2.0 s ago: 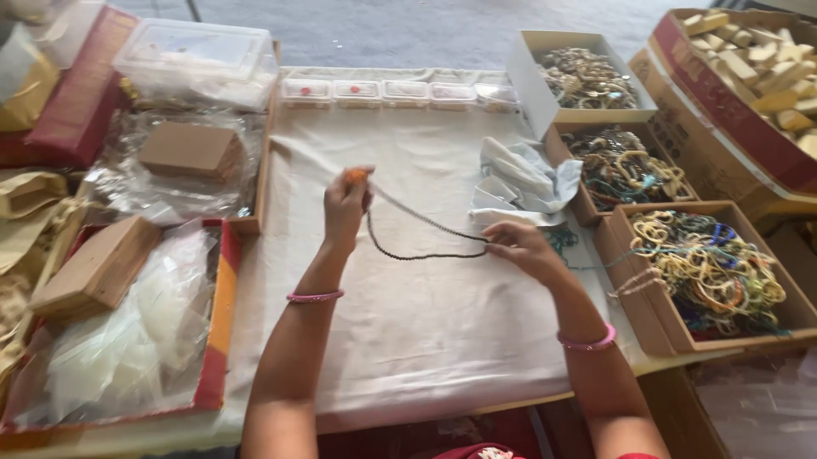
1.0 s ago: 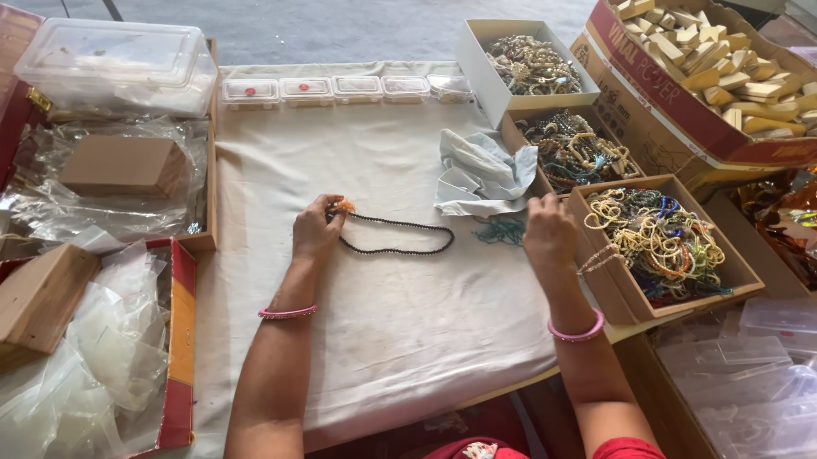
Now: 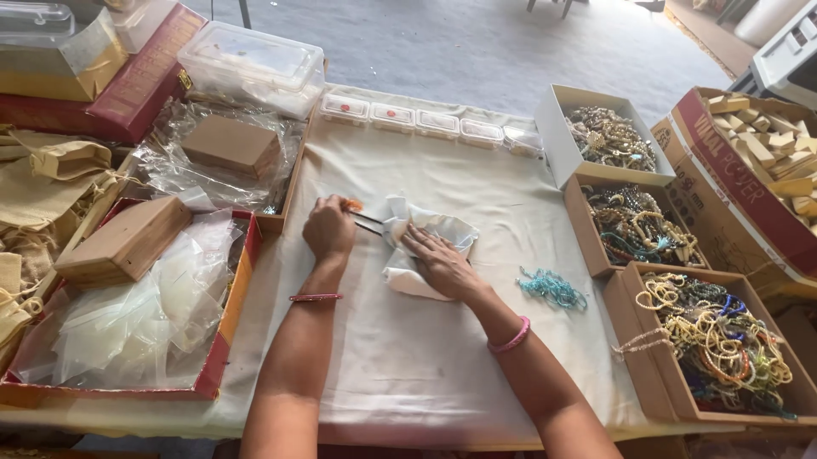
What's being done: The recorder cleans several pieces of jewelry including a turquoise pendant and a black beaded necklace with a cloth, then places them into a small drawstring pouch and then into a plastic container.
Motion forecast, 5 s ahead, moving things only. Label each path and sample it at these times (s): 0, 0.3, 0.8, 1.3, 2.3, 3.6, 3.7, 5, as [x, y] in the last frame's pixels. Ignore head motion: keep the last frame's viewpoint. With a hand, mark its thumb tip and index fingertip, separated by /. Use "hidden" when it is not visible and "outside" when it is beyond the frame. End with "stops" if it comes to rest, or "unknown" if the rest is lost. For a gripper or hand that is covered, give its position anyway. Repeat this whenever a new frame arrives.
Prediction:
black beaded necklace with orange tassel: [369, 223] [401, 225] [437, 231] [417, 223] [465, 227] [417, 223] [450, 222] [419, 221]
pale blue-white cloth: [428, 249] [464, 228] [390, 225] [479, 221] [417, 230] [468, 207] [421, 201] [471, 209]
left hand: [346, 206]/[346, 205] [346, 214]/[349, 209] [357, 213]/[355, 209] [358, 216]/[351, 213] [358, 218]/[354, 214] [368, 222]/[362, 218] [370, 223]/[362, 221] [363, 222]/[359, 221]
right hand: [416, 260]/[403, 233] [468, 230]/[466, 216] [385, 238]/[371, 210] [476, 224]/[475, 210] [405, 241]/[402, 221] [478, 218]/[475, 189] [421, 238]/[409, 205] [459, 224]/[463, 210]

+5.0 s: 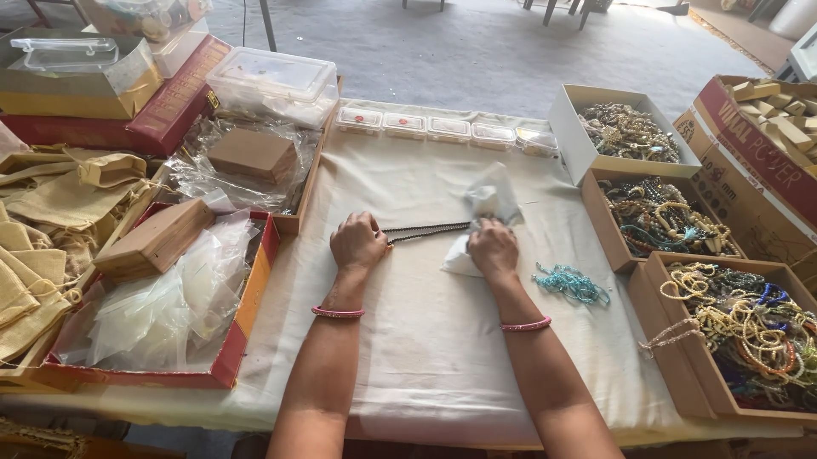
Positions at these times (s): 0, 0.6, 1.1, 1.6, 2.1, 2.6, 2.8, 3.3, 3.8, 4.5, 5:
black beaded necklace with orange tassel: [434, 229] [415, 226] [471, 221] [440, 230] [426, 226] [473, 221] [422, 230] [468, 231] [437, 237] stops
pale blue-white cloth: [485, 217] [451, 228] [433, 232] [499, 224] [471, 222] [429, 236] [465, 226] [427, 241] [487, 219] [491, 216] [476, 224]
left hand: [380, 232]/[376, 231] [383, 231]/[379, 230] [397, 235]/[392, 231] [387, 232]/[394, 234] [385, 232]/[385, 235] [393, 233]/[390, 232] [379, 230]/[381, 228] [406, 246]/[409, 242] [398, 238]/[400, 239] [372, 231]/[367, 224] [382, 229]/[385, 232]
right hand: [474, 232]/[478, 219] [447, 242]/[441, 228] [441, 240]/[423, 218] [491, 231]/[491, 220] [467, 232]/[459, 219] [432, 240]/[412, 224] [465, 233]/[459, 225] [423, 246]/[410, 221] [488, 220]/[479, 195] [493, 224]/[486, 203] [477, 236]/[469, 218]

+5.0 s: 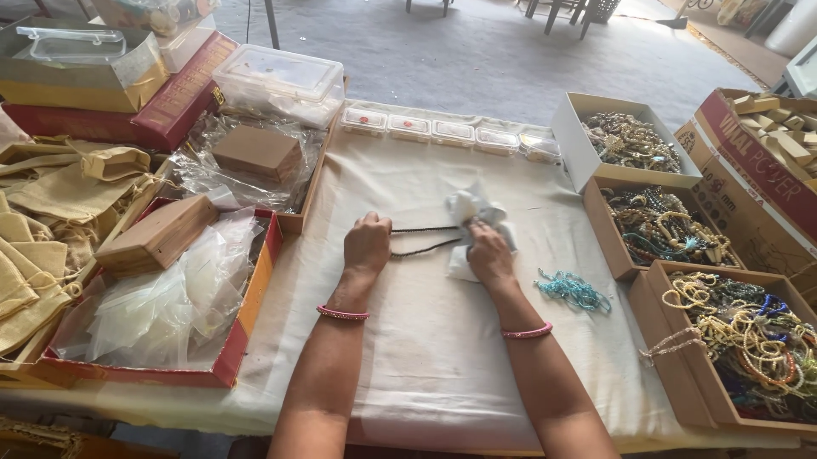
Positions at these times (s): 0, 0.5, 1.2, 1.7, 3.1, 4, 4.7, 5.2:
black beaded necklace with orange tassel: [434, 238] [475, 239] [420, 235] [425, 251] [436, 229] [439, 246] [410, 240] [458, 250]
pale blue-white cloth: [477, 227] [428, 236] [448, 225] [460, 222] [523, 223] [552, 239] [454, 228] [570, 234]
left hand: [384, 229]/[387, 233] [400, 239]/[393, 235] [415, 243]/[411, 224] [412, 243]/[406, 230] [375, 223]/[369, 224] [383, 231]/[375, 234] [389, 234]/[382, 238] [390, 234]/[382, 236]
right hand: [479, 239]/[471, 221] [431, 252]/[414, 234] [434, 249]/[430, 225] [467, 233]/[461, 215] [503, 237]/[518, 229] [514, 218]/[538, 210] [427, 255]/[427, 240] [538, 257]/[562, 252]

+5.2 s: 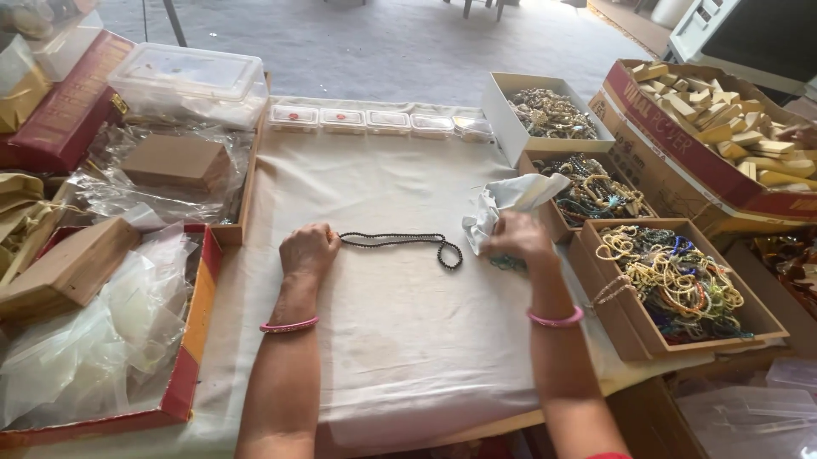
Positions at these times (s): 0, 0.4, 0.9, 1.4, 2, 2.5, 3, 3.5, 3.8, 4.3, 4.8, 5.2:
black beaded necklace with orange tassel: [406, 240] [397, 241] [396, 244] [396, 244] [402, 237] [430, 244] stops
pale blue-white cloth: [508, 209] [525, 212] stops
turquoise beaded necklace: [508, 263] [433, 251] [351, 271] [379, 249] [365, 270] [371, 275] [374, 245] [385, 259] [398, 255] [384, 263] [382, 262] [395, 261]
left hand: [335, 233]/[328, 237] [375, 236]/[364, 225] [353, 223]/[357, 223] [368, 242]/[363, 238] [327, 236]/[327, 239] [378, 272]/[363, 257] [356, 211]/[355, 218] [379, 225]/[379, 226] [383, 239]/[383, 225] [382, 238]/[389, 222] [374, 237]/[382, 219] [365, 232]/[366, 221]
right hand: [483, 235]/[503, 227] [434, 231]/[431, 224] [365, 294]/[359, 262] [425, 224]/[428, 217] [467, 233]/[460, 230] [398, 265]/[400, 252] [430, 218]/[427, 216] [419, 229]/[416, 232] [435, 217]/[435, 219] [387, 257]/[386, 253] [388, 257]/[392, 254] [405, 246]/[408, 246]

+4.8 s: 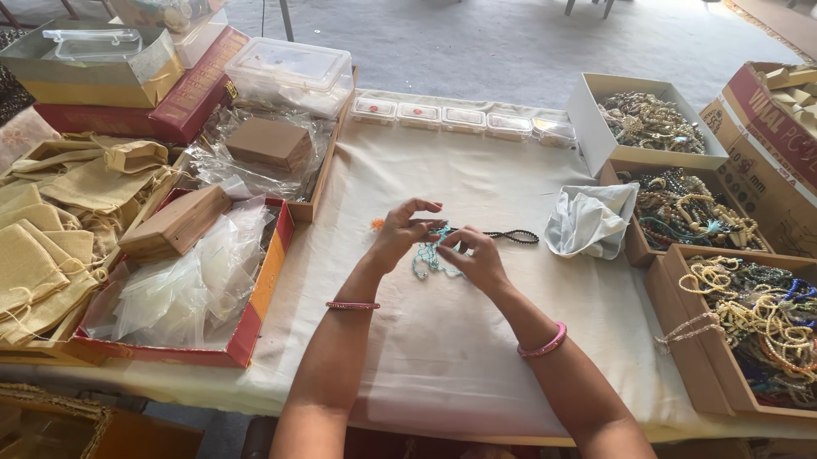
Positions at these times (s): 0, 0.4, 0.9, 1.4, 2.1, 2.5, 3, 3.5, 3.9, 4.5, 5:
black beaded necklace with orange tassel: [485, 233] [485, 233] [485, 233] [485, 233] [485, 233] [485, 233] [485, 233] [445, 231] [454, 230] stops
turquoise beaded necklace: [433, 252] [445, 254] [451, 261] [468, 233] [456, 244] [452, 221] [467, 243] [461, 254] [470, 253] [460, 252] [443, 247]
left hand: [427, 227]/[437, 211] [419, 221]/[422, 211] [447, 217]/[452, 209] [353, 184]/[355, 179] [413, 207]/[418, 198] [339, 197]/[338, 199] [367, 204]/[366, 204] [370, 211]/[367, 203] [468, 277]/[445, 267] [431, 262]/[428, 240] [389, 243]/[391, 236]
right hand: [439, 249]/[443, 246] [457, 240]/[460, 241] [456, 237]/[455, 230] [490, 222]/[493, 214] [456, 261]/[445, 249] [551, 225]/[544, 226] [567, 245]/[578, 244] [496, 234]/[493, 223] [500, 252]/[496, 247] [508, 254]/[509, 247] [498, 253]/[499, 249]

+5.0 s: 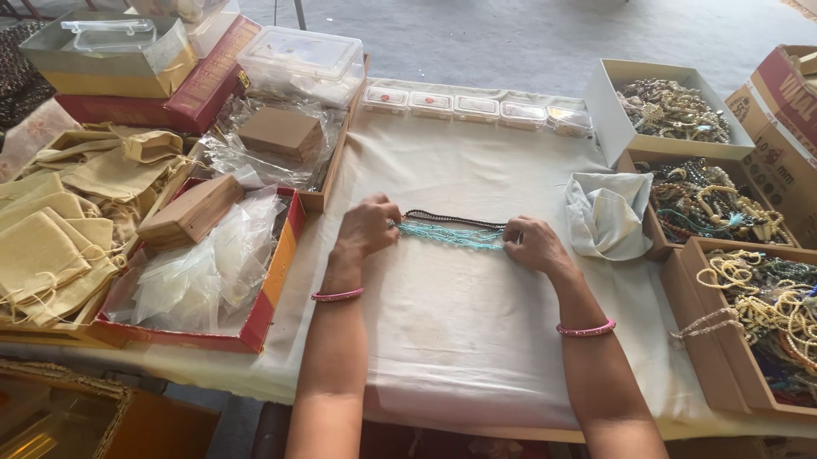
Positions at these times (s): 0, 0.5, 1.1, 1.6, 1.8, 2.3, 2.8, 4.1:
black beaded necklace with orange tassel: [460, 221] [460, 221] [460, 221] [460, 221] [460, 221] [498, 229] [458, 221] [463, 217]
pale blue-white cloth: [608, 215] [601, 200] [459, 208] [524, 189] [524, 194] [443, 222] [553, 213] [534, 205]
turquoise beaded necklace: [451, 237] [453, 233] [425, 231] [471, 237] [463, 236] [502, 239] [462, 234] [460, 229]
left hand: [397, 232]/[399, 225] [398, 238]/[386, 220] [405, 230]/[408, 224] [416, 234]/[424, 224] [408, 233]/[411, 226] [405, 233]/[405, 229] stops
right hand: [506, 244]/[507, 240] [586, 219]/[601, 192] [478, 245]/[452, 233] [533, 208]/[526, 202] [527, 211]/[518, 205] [438, 255]/[437, 238] [549, 224]/[550, 216] [528, 226]/[532, 215]

